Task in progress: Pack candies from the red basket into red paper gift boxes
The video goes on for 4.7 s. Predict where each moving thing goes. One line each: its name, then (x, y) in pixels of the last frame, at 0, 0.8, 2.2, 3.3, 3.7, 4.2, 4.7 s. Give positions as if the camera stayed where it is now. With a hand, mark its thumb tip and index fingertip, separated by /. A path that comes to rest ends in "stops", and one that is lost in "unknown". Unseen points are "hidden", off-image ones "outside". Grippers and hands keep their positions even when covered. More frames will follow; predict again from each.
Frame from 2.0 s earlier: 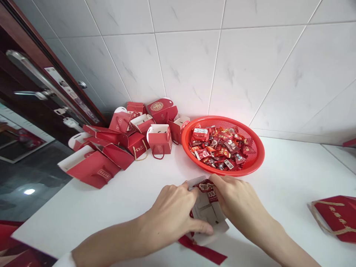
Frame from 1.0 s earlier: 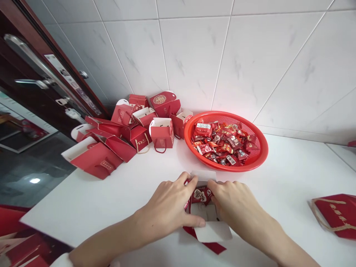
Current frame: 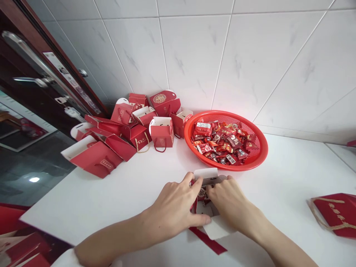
red gift box with ribbon and tan handles: (207, 205) (214, 215) (210, 197) (213, 197) (216, 198) (216, 198) (211, 203)
dark red snack packet with white lettering: (203, 194) (211, 197) (207, 194) (213, 206) stops
pink-red candy with white round label: hidden hidden (198, 196) (197, 189) (203, 168) (213, 180) (207, 197)
red candy with gold characters: hidden hidden hidden hidden (235, 174) (242, 175) hidden
left hand: (208, 216)/(202, 189) (204, 229)/(209, 195) (208, 207)/(219, 170) (209, 210)/(217, 167) (204, 178)/(215, 152) (206, 186)/(211, 180) (194, 191)/(212, 179)
right hand: (218, 202)/(215, 202) (241, 200)/(232, 203) (223, 201)/(218, 211) (223, 184)/(221, 197) (219, 178)/(219, 183) (226, 181)/(223, 180) (219, 187)/(212, 199)

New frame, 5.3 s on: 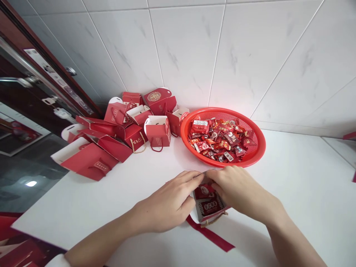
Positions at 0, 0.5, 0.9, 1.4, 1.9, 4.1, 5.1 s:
red gift box with ribbon and tan handles: (209, 202) (211, 200) (210, 203) (210, 202) (218, 203) (216, 191) (216, 190)
red candy with gold characters: hidden (221, 176) (216, 197) (213, 207) (216, 207) hidden hidden
left hand: (191, 196)/(212, 177) (192, 195)/(209, 175) (192, 202)/(209, 177) (192, 204)/(208, 178) (193, 204)/(215, 179) (204, 194)/(198, 195) (213, 203)/(217, 182)
right hand: (223, 184)/(218, 193) (217, 170)/(211, 179) (217, 198)/(211, 205) (222, 197)/(220, 207) (240, 200)/(225, 198) (231, 192)/(229, 190) unknown

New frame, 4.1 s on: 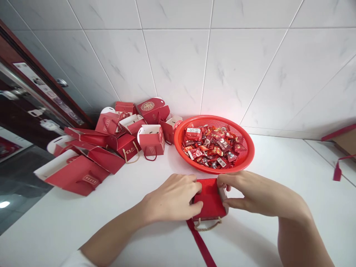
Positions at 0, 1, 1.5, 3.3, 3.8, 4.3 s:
red gift box with ribbon and tan handles: (209, 199) (209, 198) (208, 198) (312, 194) (348, 203) (348, 203)
left hand: (198, 202)/(193, 204) (208, 212)/(211, 189) (207, 217)/(205, 191) (201, 221)/(204, 219) (188, 184)/(191, 186) (138, 125)/(132, 139)

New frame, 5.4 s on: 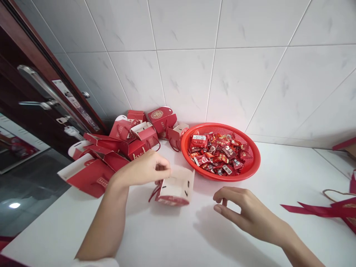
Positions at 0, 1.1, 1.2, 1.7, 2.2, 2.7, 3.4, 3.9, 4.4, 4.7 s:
red gift box with red cord handles: (175, 187) (198, 199) (200, 198) (203, 197) stops
left hand: (171, 173)/(160, 182) (182, 197)/(189, 182) (186, 194)/(190, 181) (196, 188)/(197, 188) (191, 182)/(196, 179) (199, 148)/(200, 150) (213, 152)/(210, 154) (210, 154)/(208, 156) stops
right hand: (214, 204)/(216, 207) (219, 200)/(235, 206) (220, 196)/(234, 204) (238, 156)/(240, 165) (225, 148)/(225, 138) (235, 147)/(228, 142) (206, 148)/(203, 143) (240, 148)/(240, 155) (238, 149)/(228, 141) (237, 149)/(232, 147)

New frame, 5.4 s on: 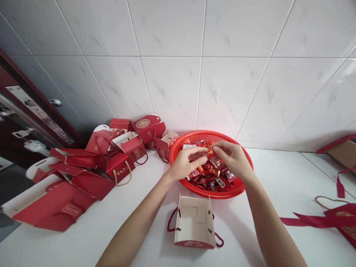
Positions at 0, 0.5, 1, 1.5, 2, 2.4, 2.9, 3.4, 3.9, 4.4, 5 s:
orange-red wrapped candy: (210, 153) (203, 151) (206, 154) (208, 152) (208, 156) (208, 158) (210, 153) (202, 151) stops
left hand: (208, 158)/(209, 152) (208, 154)/(203, 146) (208, 154)/(206, 150) (209, 154)/(209, 158) (210, 163)/(204, 171) (210, 164)/(205, 172) (209, 153)/(208, 159) (204, 149)/(201, 155) stops
right hand: (213, 147)/(210, 151) (211, 150)/(205, 148) (208, 151)/(211, 156) (212, 148)/(215, 153) (216, 150)/(218, 155) (212, 160)/(219, 168) (213, 157)/(215, 164) (229, 163)/(224, 160) (228, 165)/(227, 167) (226, 153)/(236, 162) (233, 158)/(227, 155)

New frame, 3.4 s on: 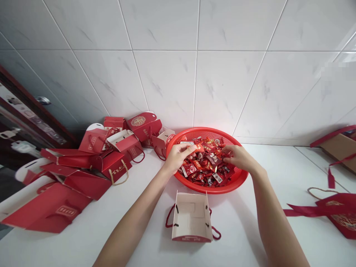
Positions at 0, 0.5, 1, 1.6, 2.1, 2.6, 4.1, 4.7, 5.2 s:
left hand: (200, 146)/(198, 152) (201, 149)/(200, 152) (200, 147)/(199, 152) (201, 148)/(199, 151) (201, 148)/(199, 152) (201, 148)/(200, 151) (194, 141)/(192, 147) (197, 144)/(194, 147) (201, 149)/(200, 151)
right hand: (226, 159)/(221, 156) (225, 161)/(224, 163) (223, 149)/(233, 158) (230, 154)/(223, 151) (222, 165)/(222, 163) (215, 157)/(219, 158) (217, 152)/(212, 148) (208, 151)/(208, 150) (205, 151)/(204, 145)

